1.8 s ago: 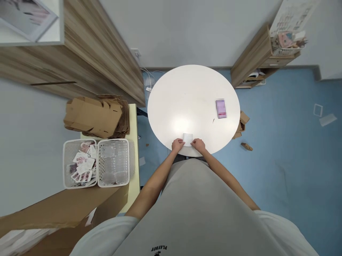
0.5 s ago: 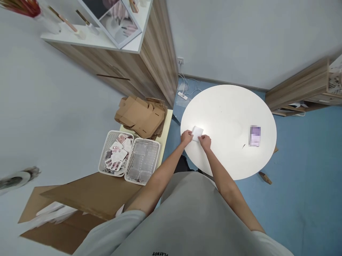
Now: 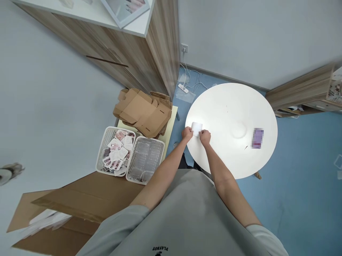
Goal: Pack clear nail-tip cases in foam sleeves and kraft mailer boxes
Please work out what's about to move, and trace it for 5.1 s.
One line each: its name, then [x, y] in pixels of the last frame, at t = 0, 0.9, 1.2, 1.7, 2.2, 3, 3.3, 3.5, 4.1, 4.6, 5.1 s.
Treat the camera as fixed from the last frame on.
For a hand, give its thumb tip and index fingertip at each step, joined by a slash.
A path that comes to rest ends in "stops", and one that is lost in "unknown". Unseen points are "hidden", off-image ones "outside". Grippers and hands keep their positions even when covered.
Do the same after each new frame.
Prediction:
kraft mailer box: [142, 112] [142, 112] [141, 113] [134, 109] [210, 112] [220, 144] [220, 143] [219, 145] [219, 148] stops
left hand: [192, 132]/[192, 130] [165, 122]/[162, 119] [162, 123]/[162, 120] [145, 125]/[142, 115] [202, 140]/[214, 133] [202, 156]/[206, 146] [204, 154]/[206, 144] [202, 152]/[205, 139] [204, 150]/[205, 138] [212, 152]/[208, 148] [205, 149]/[204, 149]
right hand: [200, 132]/[199, 133] [205, 143]/[205, 147] [207, 146]/[207, 149] [209, 149]/[209, 153] [234, 152]/[227, 148] [227, 149]/[230, 144] [221, 145]/[226, 140] [212, 156]/[223, 144] [214, 161]/[222, 148] stops

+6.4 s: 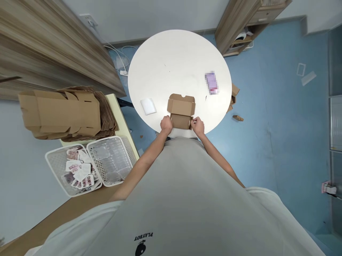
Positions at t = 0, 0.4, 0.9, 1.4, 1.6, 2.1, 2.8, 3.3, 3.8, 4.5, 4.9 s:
white foam-wrapped case: [148, 106] [148, 106] [148, 106] [148, 106] [153, 104] [178, 123] [181, 122] [182, 122] [182, 122] [182, 122] hidden
kraft mailer box: [181, 114] [181, 113] [183, 114] [183, 114] [183, 114] [183, 114] [182, 114] [184, 114] [184, 114] [182, 117] [182, 121]
left hand: [169, 122]/[171, 120] [169, 122]/[171, 121] [170, 120]/[170, 120] [153, 108]/[144, 105] [152, 108]/[146, 103] [174, 125]/[173, 117] [178, 121]/[177, 123] [175, 113]/[171, 115] [176, 108]/[173, 105] [171, 119]/[173, 113] [170, 133]/[172, 122]
right hand: [191, 121]/[191, 121] [190, 122]/[191, 123] [190, 124]/[191, 127] [199, 125]/[198, 130] [197, 126]/[196, 130] [177, 125]/[179, 118] [183, 123]/[185, 120] [191, 114]/[194, 115] unknown

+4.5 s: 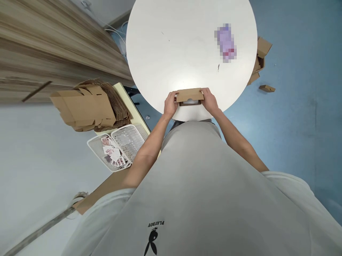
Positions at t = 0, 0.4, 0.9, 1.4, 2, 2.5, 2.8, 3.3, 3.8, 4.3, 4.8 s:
kraft mailer box: [190, 97] [190, 101] [189, 96] [190, 97] [190, 98] [191, 99] [191, 99] [191, 101] [189, 103] [184, 105] [194, 97]
left hand: [177, 101]/[180, 93] [179, 116]/[180, 103] [183, 111]/[179, 98] [180, 102]/[179, 96] [179, 100]/[179, 97] [179, 101]/[179, 97] [179, 104]/[179, 98] [178, 106]/[176, 99] [179, 106]/[176, 102] [181, 105]/[177, 99] [199, 109]/[195, 108]
right hand: [202, 99]/[198, 91] [202, 112]/[201, 99] [195, 109]/[199, 94] [200, 100]/[199, 93] [199, 96]/[199, 99] [200, 98]/[201, 99] [198, 100]/[200, 94] [198, 101]/[201, 102] [197, 103]/[201, 99] [197, 103]/[198, 97] [221, 99]/[219, 93]

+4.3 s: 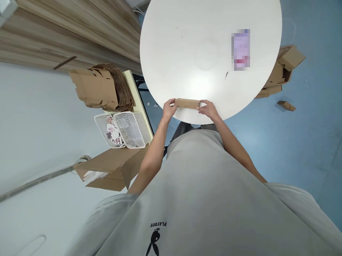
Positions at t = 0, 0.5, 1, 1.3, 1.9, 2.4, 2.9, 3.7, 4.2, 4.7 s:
kraft mailer box: [188, 104] [197, 97] [222, 99] [240, 99] [282, 105] [283, 77] [307, 47] [307, 47] hidden hidden
left hand: [178, 105]/[177, 99] [192, 115]/[190, 112] [220, 128]/[216, 124] [260, 134]/[256, 126] outside [333, 88]/[327, 79] [302, 109]/[302, 105] [192, 151]/[194, 146] [140, 145]/[144, 144] [128, 136]/[129, 134]
right hand: [194, 108]/[199, 101] [215, 111]/[217, 103] [247, 130]/[249, 122] [280, 124]/[261, 127] [336, 107]/[313, 114] outside/[334, 89] [321, 93]/[315, 95] [197, 153]/[197, 144] [137, 145]/[144, 138] [125, 129]/[121, 122]

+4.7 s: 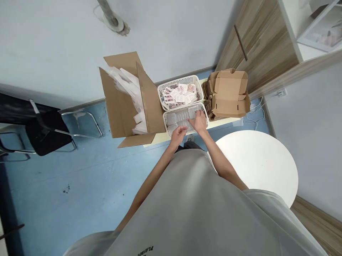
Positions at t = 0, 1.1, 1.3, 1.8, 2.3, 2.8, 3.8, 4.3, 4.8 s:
clear plastic nail-tip case: [193, 112] [198, 118] [199, 116] [194, 122] [189, 131] [193, 139] [194, 152] [218, 158] [217, 162]
left hand: [187, 131]/[187, 128] [196, 119]/[192, 112] [199, 120]/[191, 109] [194, 126]/[191, 113] [189, 135]/[190, 121] [181, 150]/[190, 129] [189, 168]/[197, 150] [210, 175]/[222, 166] [207, 167]/[214, 160]
right hand: [188, 118]/[194, 112] [201, 118]/[203, 117] [203, 120]/[202, 119] [196, 130]/[199, 126] [190, 141]/[192, 132] [204, 136]/[202, 137] [203, 145]/[198, 150] [217, 154]/[213, 159] [222, 164]/[219, 165]

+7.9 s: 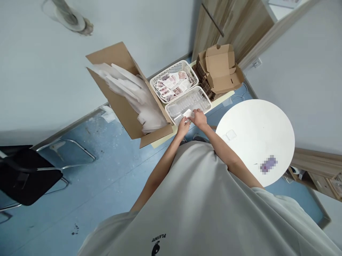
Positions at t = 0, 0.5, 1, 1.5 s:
white card of nail tips: [188, 114] [194, 111] [231, 134] [252, 153]
right hand: [190, 117]/[192, 112] [197, 113]/[196, 112] [231, 141]/[231, 138] [258, 160]/[257, 156]

